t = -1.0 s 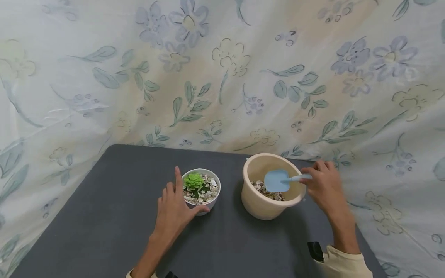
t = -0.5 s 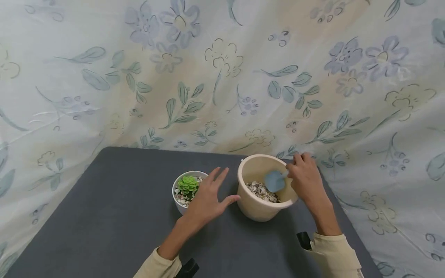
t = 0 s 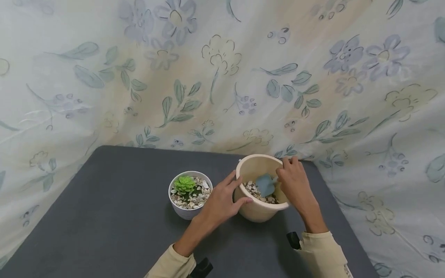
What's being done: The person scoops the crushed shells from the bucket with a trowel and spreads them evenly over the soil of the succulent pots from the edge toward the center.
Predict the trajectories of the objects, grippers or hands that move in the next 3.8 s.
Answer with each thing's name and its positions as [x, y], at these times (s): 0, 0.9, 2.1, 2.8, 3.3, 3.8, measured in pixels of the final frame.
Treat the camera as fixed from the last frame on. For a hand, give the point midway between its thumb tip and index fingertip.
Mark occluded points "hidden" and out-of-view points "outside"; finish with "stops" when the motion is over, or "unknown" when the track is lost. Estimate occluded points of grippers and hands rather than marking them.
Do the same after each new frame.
light blue trowel: [268, 184] [262, 183] [264, 171] [220, 184] [206, 196] [213, 185]
left hand: [249, 188] [248, 190] [221, 184] [186, 191] stops
right hand: [283, 178] [278, 179] [290, 170] [241, 178] [225, 187] [231, 180]

